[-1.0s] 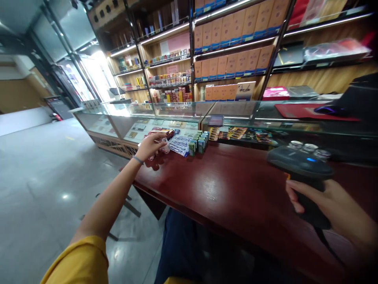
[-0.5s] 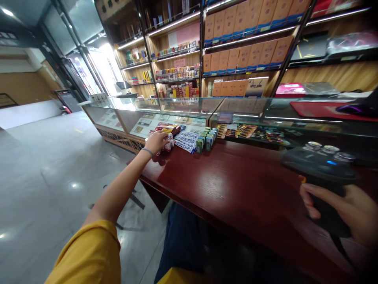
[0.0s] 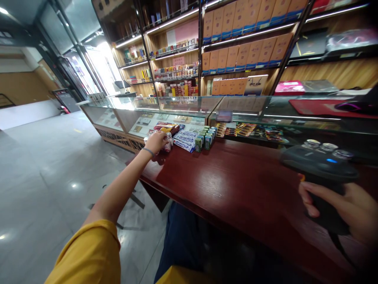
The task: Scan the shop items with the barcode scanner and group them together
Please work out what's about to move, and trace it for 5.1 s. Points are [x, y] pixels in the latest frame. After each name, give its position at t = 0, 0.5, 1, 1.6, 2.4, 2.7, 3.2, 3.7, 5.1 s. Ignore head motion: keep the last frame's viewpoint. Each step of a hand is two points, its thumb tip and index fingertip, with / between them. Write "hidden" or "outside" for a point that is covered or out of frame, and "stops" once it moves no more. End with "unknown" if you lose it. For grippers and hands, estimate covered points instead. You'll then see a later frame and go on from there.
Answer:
black barcode scanner: [322, 180] [343, 173] outside outside outside [327, 178] [307, 181] [317, 180] [316, 179]
small clear candy jar: [310, 145] [310, 145] [310, 145] [308, 149] [245, 150] [229, 145] [226, 143] [222, 136] [154, 146]
left hand: [168, 141]/[167, 138] [179, 132]/[178, 126] [271, 142]/[268, 135] [309, 156]/[309, 136] [247, 152]/[241, 146] [229, 147]/[224, 143] [227, 145]/[221, 141] [222, 135]/[216, 132] [165, 150]/[158, 144]
right hand: [298, 180]/[306, 195] [317, 175]/[323, 181] outside outside [358, 167]/[362, 176] [305, 179]/[314, 192] [285, 189]/[298, 197] [293, 181]/[308, 199] [291, 181]/[305, 202]

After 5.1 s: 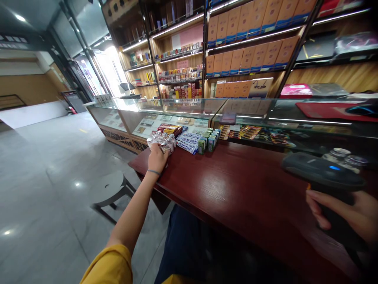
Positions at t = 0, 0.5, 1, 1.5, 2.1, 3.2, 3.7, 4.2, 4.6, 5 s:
black barcode scanner: [328, 185] [365, 182] outside outside outside [346, 193] [350, 187] [345, 186] stops
small clear candy jar: [157, 147] [166, 149] stops
small clear candy jar: [337, 155] [337, 155] [337, 155] [343, 160] [324, 159] [237, 142] [239, 146] [189, 140] [177, 145] [176, 144]
left hand: [168, 151]/[161, 145] [186, 148]/[181, 138] [300, 165]/[304, 155] [357, 172]/[362, 153] [311, 157]/[310, 151] [232, 143]/[228, 137] [233, 143]/[232, 136] [194, 138]/[190, 132] [184, 144]/[180, 141] [182, 141]/[179, 138]
right hand: [300, 186]/[316, 210] [332, 183]/[343, 196] outside outside outside [315, 195]/[332, 213] [318, 188]/[332, 205] [314, 188]/[331, 209] [314, 188]/[330, 208] [316, 187]/[331, 205]

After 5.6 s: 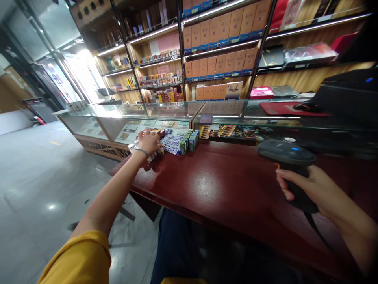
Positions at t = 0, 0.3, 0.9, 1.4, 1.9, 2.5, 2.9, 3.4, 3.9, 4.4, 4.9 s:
black barcode scanner: [290, 165] [304, 161] [377, 155] outside [358, 154] [273, 169] [274, 170] [282, 167] stops
small clear candy jar: [289, 141] [289, 141] [289, 141] [286, 145] [246, 140] [212, 140] [212, 140] [197, 132] [153, 150] [156, 150] [156, 151]
left hand: [163, 145]/[159, 142] [168, 139]/[167, 133] [266, 158]/[272, 148] [287, 152]/[286, 139] [248, 148]/[241, 137] [213, 143]/[205, 138] [213, 144]/[206, 138] [198, 134]/[192, 125] [159, 152]/[154, 147] [161, 157]/[156, 146] [158, 158]/[157, 146]
right hand: [273, 168]/[281, 178] [285, 163]/[291, 169] [347, 153]/[351, 154] [353, 153]/[354, 154] [331, 151]/[332, 151] [258, 175]/[268, 182] [258, 177]/[268, 184] [265, 170]/[273, 183] [265, 171]/[271, 181] stops

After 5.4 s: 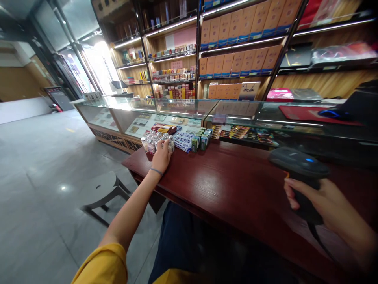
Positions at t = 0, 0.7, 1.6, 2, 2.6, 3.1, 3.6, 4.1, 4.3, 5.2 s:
black barcode scanner: [302, 176] [304, 173] [307, 173] [304, 173] [319, 171] [302, 174] [299, 176] [315, 170] [355, 167] outside
green and blue gum pack: hidden [198, 140] [198, 140] [196, 142] [235, 136] [242, 140] [239, 140] [243, 142] [249, 145] [320, 158]
left hand: [170, 152]/[169, 140] [214, 152]/[215, 151] [196, 144]/[200, 136] [193, 145]/[196, 141] [226, 141]/[222, 134] [233, 145]/[230, 139] [231, 145]/[229, 139] [235, 144]/[235, 137] [246, 145]/[246, 135] [322, 156]/[322, 149]
right hand: [281, 177]/[288, 190] [287, 173]/[288, 176] [287, 172]/[288, 176] [285, 173]/[288, 177] [299, 170]/[304, 178] [284, 176]/[291, 180] [281, 178]/[290, 184] [297, 172]/[306, 178] [328, 165]/[335, 168] outside

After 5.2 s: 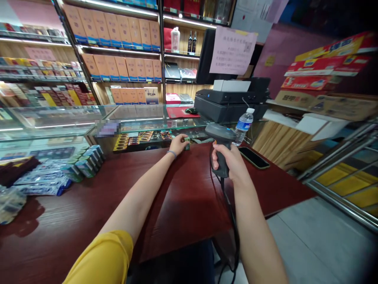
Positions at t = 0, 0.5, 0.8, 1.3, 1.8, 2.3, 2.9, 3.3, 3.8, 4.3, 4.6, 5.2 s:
black barcode scanner: [221, 144] [225, 143] [225, 143] [210, 148] [178, 164] [175, 169] [175, 169] [173, 171] [172, 175] [187, 159] [205, 149] [218, 143]
green and blue gum pack: [86, 166] [86, 166] [86, 166] [86, 166] [86, 166] [70, 173] [64, 168] [111, 164] [118, 165] [132, 165] [160, 148] [182, 142]
left hand: [188, 142]/[187, 138] [191, 142]/[190, 135] [191, 143]/[189, 134] [165, 136]/[164, 128] [80, 156]/[81, 149] [70, 174]/[71, 166] [54, 171]/[57, 158] [106, 172]/[100, 166] [112, 172]/[109, 166] [129, 167]/[130, 158] [161, 150]/[160, 143] [182, 142]/[182, 137]
right hand: [212, 145]/[216, 148] [216, 144]/[218, 145] [216, 144]/[217, 145] [201, 150]/[202, 150] [167, 170]/[170, 170] [165, 176]/[169, 174] [165, 175]/[168, 176] [162, 179]/[171, 186] [161, 184]/[172, 191] [177, 164]/[181, 164] [196, 151]/[200, 152] [210, 146]/[211, 147]

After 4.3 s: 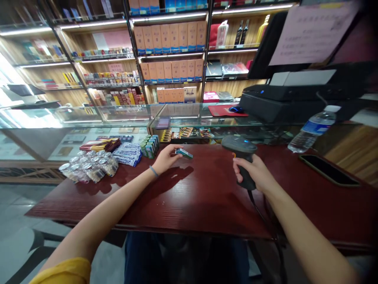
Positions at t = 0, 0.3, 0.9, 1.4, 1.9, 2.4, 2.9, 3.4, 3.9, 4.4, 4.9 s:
black barcode scanner: [243, 155] [265, 148] [285, 143] [286, 144] [285, 144] [268, 149] [240, 160] [229, 166] [229, 164] [223, 170] [228, 164]
green and blue gum pack: [184, 154] [207, 142] [226, 140] stops
green and blue gum pack: [149, 150] [149, 150] [149, 150] [149, 150] [149, 150] [149, 150] [149, 150] [150, 150] [159, 150] [169, 152] [170, 152]
left hand: [182, 155]/[182, 147] [208, 145]/[207, 138] [227, 140]/[227, 135] [229, 140]/[229, 135] [230, 141]/[229, 133] [210, 133]/[211, 129] [152, 143]/[152, 139] [148, 152]/[152, 146] [155, 152]/[157, 146] [166, 156]/[164, 153] [166, 156]/[165, 151]
right hand: [232, 158]/[235, 159] [254, 148]/[256, 150] [273, 144]/[273, 146] [274, 145]/[273, 146] [273, 145]/[272, 146] [257, 151]/[256, 150] [229, 164]/[227, 164] [218, 170]/[219, 171] [218, 170]/[221, 173] [213, 177]/[222, 185] [218, 170]/[224, 177]

